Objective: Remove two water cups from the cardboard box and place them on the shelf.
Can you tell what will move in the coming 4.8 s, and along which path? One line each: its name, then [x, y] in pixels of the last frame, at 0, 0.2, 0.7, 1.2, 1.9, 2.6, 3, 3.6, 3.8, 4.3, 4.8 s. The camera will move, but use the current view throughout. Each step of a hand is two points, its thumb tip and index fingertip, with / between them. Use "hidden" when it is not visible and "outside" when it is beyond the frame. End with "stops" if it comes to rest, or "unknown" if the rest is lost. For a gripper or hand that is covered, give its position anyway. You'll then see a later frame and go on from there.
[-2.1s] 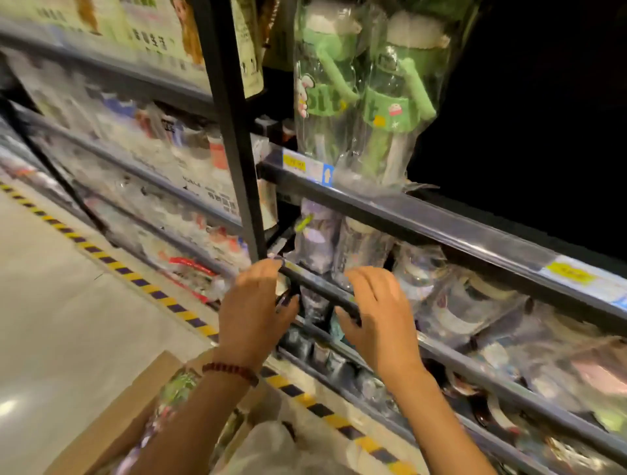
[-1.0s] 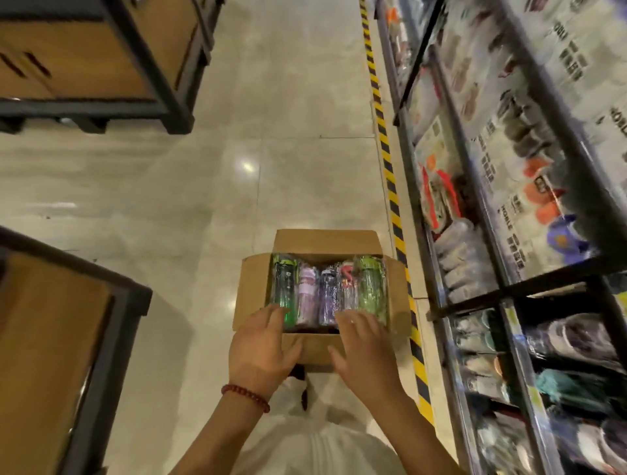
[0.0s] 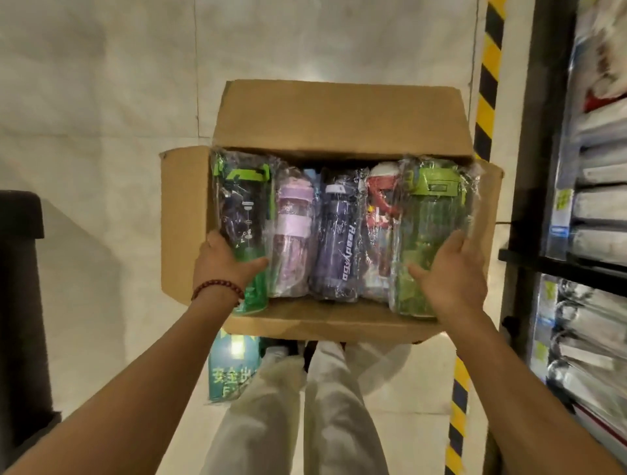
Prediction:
black-to-green gradient water bottle: [245, 235] [243, 236] [243, 236] [215, 200] hidden hidden hidden hidden hidden hidden hidden
lime green water bottle: [431, 237] [431, 236] [432, 238] [495, 243] hidden hidden hidden hidden hidden hidden hidden
left hand: [269, 257]/[222, 235] [273, 246]/[228, 235] [271, 243]/[221, 237] [287, 238]/[169, 162] unknown
right hand: [409, 258]/[458, 230] [392, 248]/[461, 229] [399, 241]/[451, 225] [382, 260]/[545, 186] unknown

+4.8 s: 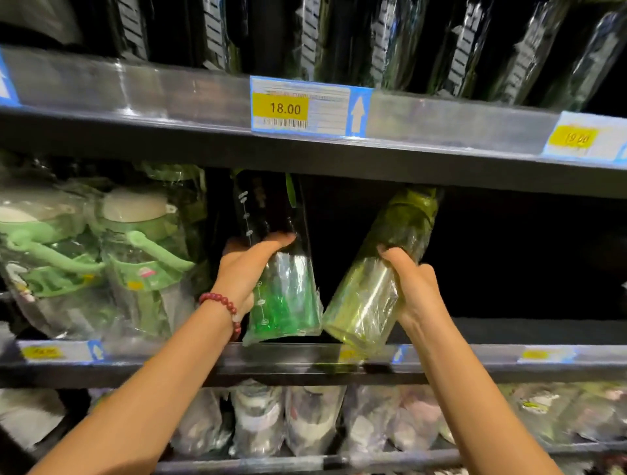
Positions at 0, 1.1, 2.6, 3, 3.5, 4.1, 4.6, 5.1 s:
black-to-green gradient water bottle: [277, 255] [287, 251] [253, 230] [257, 229] [274, 245] hidden hidden hidden
lime green water bottle: [382, 271] [370, 254] [317, 236] [322, 230] [322, 230] hidden hidden hidden
left hand: [294, 237]/[282, 250] [306, 304]/[281, 278] [272, 278]/[236, 247] [275, 278]/[238, 253] outside/[214, 472] unknown
right hand: [375, 245]/[383, 257] [346, 295]/[382, 250] [300, 283]/[330, 253] [324, 284]/[338, 254] [307, 469]/[293, 443] outside unknown

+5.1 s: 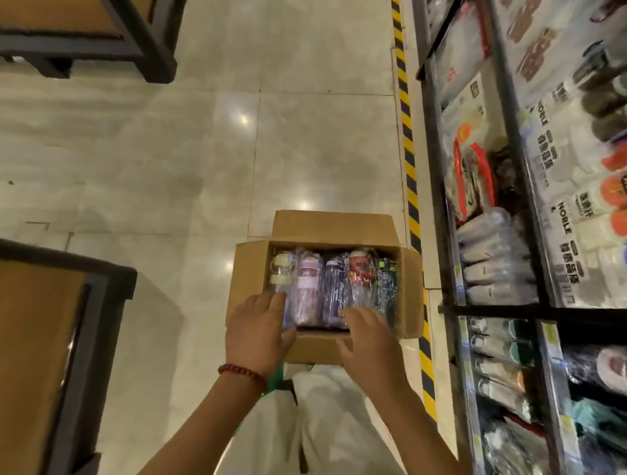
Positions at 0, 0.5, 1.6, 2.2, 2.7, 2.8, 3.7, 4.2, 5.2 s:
purple ReadyGo water bottle: [335, 291] [335, 291] [334, 288] [330, 284] [350, 257] [361, 250] [591, 259] outside hidden
dark Hi Power water bottle: [386, 289] [386, 289] [384, 295] [381, 296] [400, 286] [414, 281] outside outside hidden
left hand: [292, 345]/[283, 319] [340, 287]/[330, 273] [344, 294]/[326, 284] [344, 290]/[319, 275] [366, 271]/[339, 241] [377, 267]/[351, 232] [615, 313]/[581, 204] outside unknown
right hand: [337, 344]/[339, 320] [368, 294]/[374, 287] [368, 300]/[388, 297] [368, 292]/[389, 297] [388, 283]/[414, 281] [399, 277]/[426, 275] outside unknown

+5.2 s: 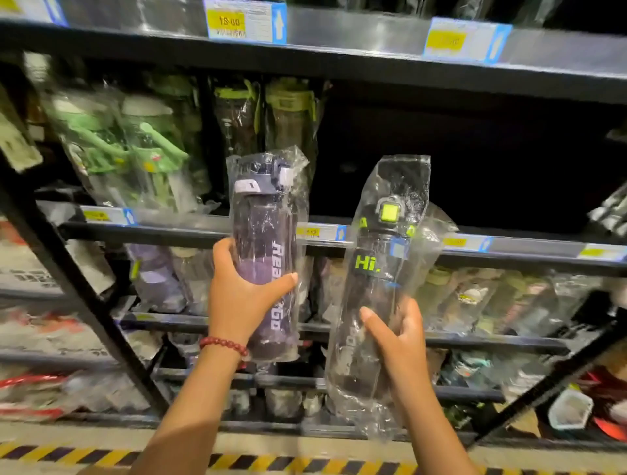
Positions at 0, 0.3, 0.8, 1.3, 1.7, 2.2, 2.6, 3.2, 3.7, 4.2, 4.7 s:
purple ReadyGo water bottle: [266, 255] [252, 214] [258, 194] [270, 182] [272, 174] [275, 181] [275, 181] [285, 183] [265, 181] [265, 178] [257, 177]
dark Hi Power water bottle: [374, 299] [337, 246] [332, 201] [376, 177] [402, 177] [382, 177] [356, 178] [358, 178] [347, 174] [328, 172] [319, 173]
left hand: [300, 277]/[244, 237] [273, 215]/[224, 187] [256, 173]/[219, 150] [272, 149]/[242, 142] [288, 141]/[237, 143] [292, 181]/[243, 153] [291, 186]/[242, 156] [279, 193]/[250, 176] [263, 186]/[227, 165] [257, 192]/[226, 164] [250, 198]/[216, 162]
right hand: [359, 307]/[383, 285] [314, 239]/[338, 223] [294, 173]/[327, 180] [354, 157]/[356, 174] [369, 161]/[382, 177] [339, 178]/[373, 171] [309, 190]/[351, 167] [323, 200]/[345, 172] [297, 187]/[334, 160] [281, 200]/[317, 167] [279, 199]/[308, 171]

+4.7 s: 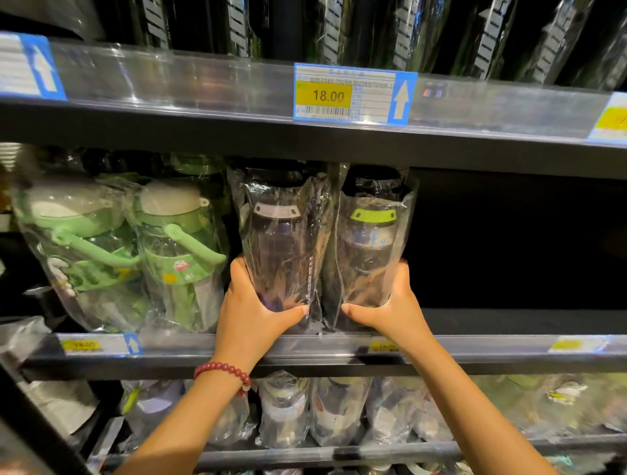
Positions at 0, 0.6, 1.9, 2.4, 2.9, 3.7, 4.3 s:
purple ReadyGo water bottle: [281, 250] [275, 251] [274, 246] [268, 257] stops
dark Hi Power water bottle: [368, 252] [366, 251] [354, 249] [332, 247] stops
left hand: [307, 307]/[261, 262] [300, 308]/[251, 257] [301, 311]/[244, 250] [300, 447]/[266, 390] outside unknown
right hand: [343, 303]/[377, 264] [335, 294]/[372, 256] [337, 299]/[373, 259] [361, 431]/[370, 372] outside unknown

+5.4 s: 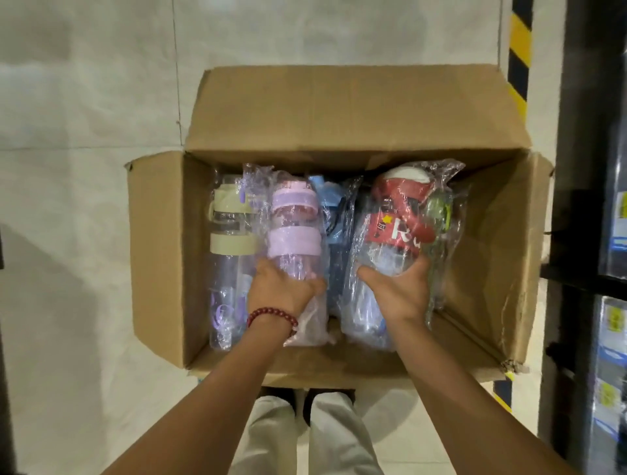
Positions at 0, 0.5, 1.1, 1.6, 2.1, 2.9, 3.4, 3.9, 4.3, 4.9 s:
pink and lilac water bottle: [296, 257] [222, 276] hidden hidden hidden hidden hidden hidden hidden hidden
clear water bottle with red lid and handle: [390, 255] outside hidden hidden hidden hidden hidden hidden hidden hidden
left hand: [318, 276]/[279, 263] [358, 423]/[214, 243] unknown
right hand: [363, 262]/[414, 249] outside unknown

